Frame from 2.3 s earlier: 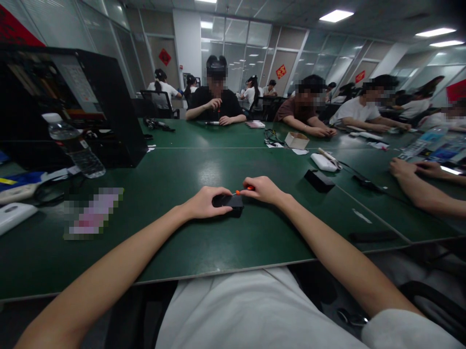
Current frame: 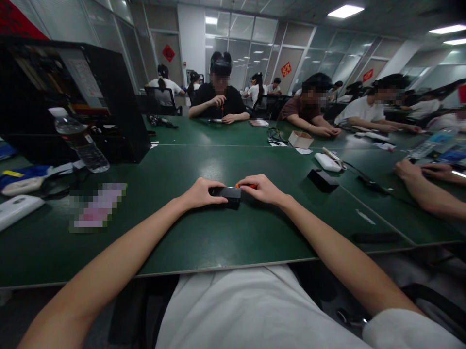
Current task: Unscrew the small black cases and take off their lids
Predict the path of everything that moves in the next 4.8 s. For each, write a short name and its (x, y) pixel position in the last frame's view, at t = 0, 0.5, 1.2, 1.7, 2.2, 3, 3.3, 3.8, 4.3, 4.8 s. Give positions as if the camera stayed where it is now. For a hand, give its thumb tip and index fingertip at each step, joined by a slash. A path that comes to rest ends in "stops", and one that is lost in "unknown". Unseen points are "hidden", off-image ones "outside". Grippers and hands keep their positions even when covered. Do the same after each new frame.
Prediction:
small black case with green circuit board: (227, 198) (228, 198) (226, 199) (226, 199) (226, 199) (224, 199) (231, 204) (355, 205) (352, 207) (352, 207)
flat black case lid: (227, 192) (228, 192) (228, 190) (218, 173) (217, 176) (216, 175) (215, 174) (221, 182) (242, 196) (251, 206)
left hand: (227, 201)/(228, 189) (228, 202)/(227, 191) (227, 197)/(226, 187) (214, 167)/(221, 183) (214, 165)/(222, 180) (219, 174)/(221, 175) (218, 175)/(217, 176) (223, 183)/(223, 181) (238, 201)/(237, 194) (245, 204)/(243, 202)
right hand: (241, 189)/(236, 189) (239, 188)/(235, 197) (247, 190)/(248, 189) (244, 190)/(242, 188) (243, 188)/(241, 187) (222, 208)/(218, 189) (232, 210)/(227, 194) (351, 200)/(361, 197) (279, 189)/(274, 181) (252, 203)/(240, 204)

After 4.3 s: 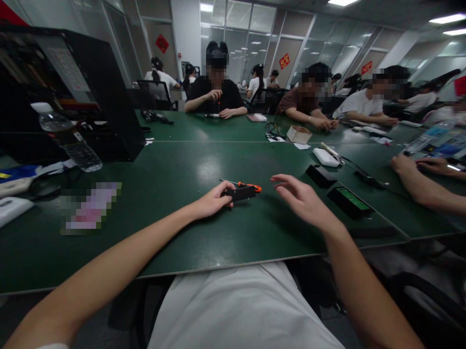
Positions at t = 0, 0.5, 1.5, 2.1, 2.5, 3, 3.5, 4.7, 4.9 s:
flat black case lid: (240, 194) (244, 204) (356, 192) (348, 196) (346, 195) (345, 197) (341, 201) (357, 202) (357, 202)
small black case with green circuit board: (320, 177) (320, 177) (320, 177) (320, 177) (320, 177) (320, 177) (320, 177) (268, 164) (231, 167)
flat black case lid: (323, 173) (323, 173) (323, 173) (323, 173) (323, 173) (323, 173) (323, 173) (268, 159) (231, 162)
left hand: (236, 199)/(235, 193) (243, 202)/(240, 200) (240, 201)/(241, 203) (241, 202)/(241, 204) (241, 202)/(240, 206) (241, 203)/(241, 206) (240, 203)/(241, 207) (236, 194)/(237, 197) (220, 179)/(222, 173)
right hand: (277, 187)/(272, 179) (250, 201)/(238, 202) (356, 193)/(361, 191) (346, 194)/(346, 192) (338, 177)/(340, 183) (335, 178)/(340, 188) (334, 181)/(339, 189) (268, 172)/(268, 163) (231, 173)/(229, 163)

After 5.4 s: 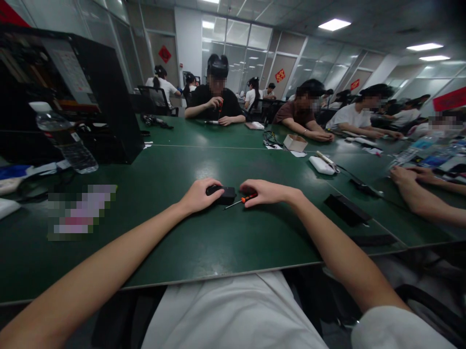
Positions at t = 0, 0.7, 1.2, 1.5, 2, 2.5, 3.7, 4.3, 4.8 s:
orange and black screwdriver: (245, 200) (259, 170) (246, 178) (249, 173) (246, 174) (246, 175) (241, 183) stops
small black case with green circuit board: (222, 196) (235, 207) stops
flat black case lid: (222, 190) (235, 202) stops
left hand: (224, 191)/(223, 186) (238, 207)/(237, 199) (239, 207)/(238, 198) (239, 207)/(238, 199) (239, 207)/(238, 199) (239, 207)/(238, 199) (237, 211)/(238, 200) stops
right hand: (245, 208)/(239, 193) (261, 163)/(255, 149) (249, 177)/(244, 175) (254, 169)/(249, 165) (250, 171)/(244, 168) (249, 172)/(244, 169) (239, 178)/(234, 175) stops

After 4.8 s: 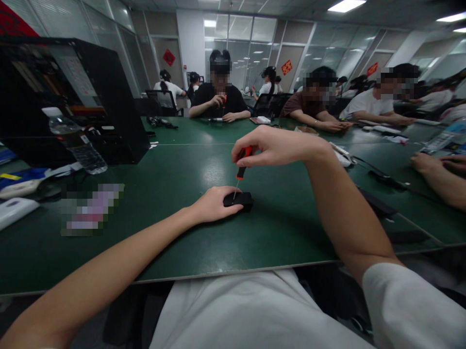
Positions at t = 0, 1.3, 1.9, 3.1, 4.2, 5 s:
orange and black screwdriver: (240, 175) (238, 179) (243, 181) (276, 186) stops
left hand: (242, 207)/(242, 194) (242, 207)/(244, 197) (254, 206)/(247, 196) (250, 210)/(245, 198) stops
right hand: (239, 166)/(234, 167) (215, 167)/(217, 167) (232, 172)/(248, 171) (274, 174)/(289, 184) stops

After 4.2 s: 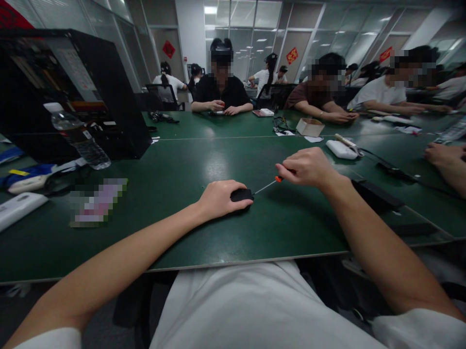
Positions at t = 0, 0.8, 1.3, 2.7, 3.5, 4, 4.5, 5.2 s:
orange and black screwdriver: (279, 179) (280, 179) (279, 178) (272, 174) (267, 183) (260, 185) (255, 184) (246, 184)
left hand: (251, 203)/(247, 191) (251, 202)/(247, 190) (251, 203)/(247, 191) (251, 202)/(244, 191) (250, 200)/(243, 190) (250, 200)/(244, 188) (239, 201)/(240, 188) (232, 199)/(230, 189)
right hand: (276, 166)/(292, 176) (277, 166)/(293, 176) (278, 167)/(294, 176) (260, 162)/(281, 166) (263, 175)/(269, 183) (254, 178)/(261, 184) (257, 187)/(254, 183) (250, 187)/(244, 184)

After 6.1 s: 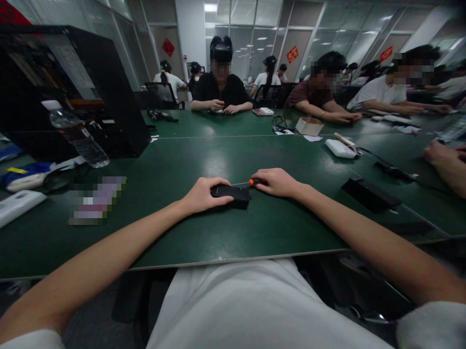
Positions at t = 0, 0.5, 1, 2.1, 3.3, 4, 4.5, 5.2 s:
orange and black screwdriver: (253, 181) (249, 183) (252, 196) stops
small black case with green circuit board: (232, 198) (233, 198) (231, 197) (231, 198) (233, 197) (305, 180) (344, 171) (344, 171)
flat black case lid: (232, 192) (233, 192) (231, 191) (231, 190) (222, 171) (229, 184) (237, 187) (348, 159)
left hand: (233, 200)/(231, 189) (233, 200)/(231, 189) (233, 199)/(231, 189) (232, 195)/(230, 188) (218, 174)/(220, 174) (226, 180)/(225, 179) (230, 182)/(231, 182) (233, 188)/(233, 186)
right hand: (254, 185)/(251, 183) (252, 185)/(251, 182) (243, 203)/(240, 192) (243, 199)/(240, 191) (234, 202)/(223, 180) unknown

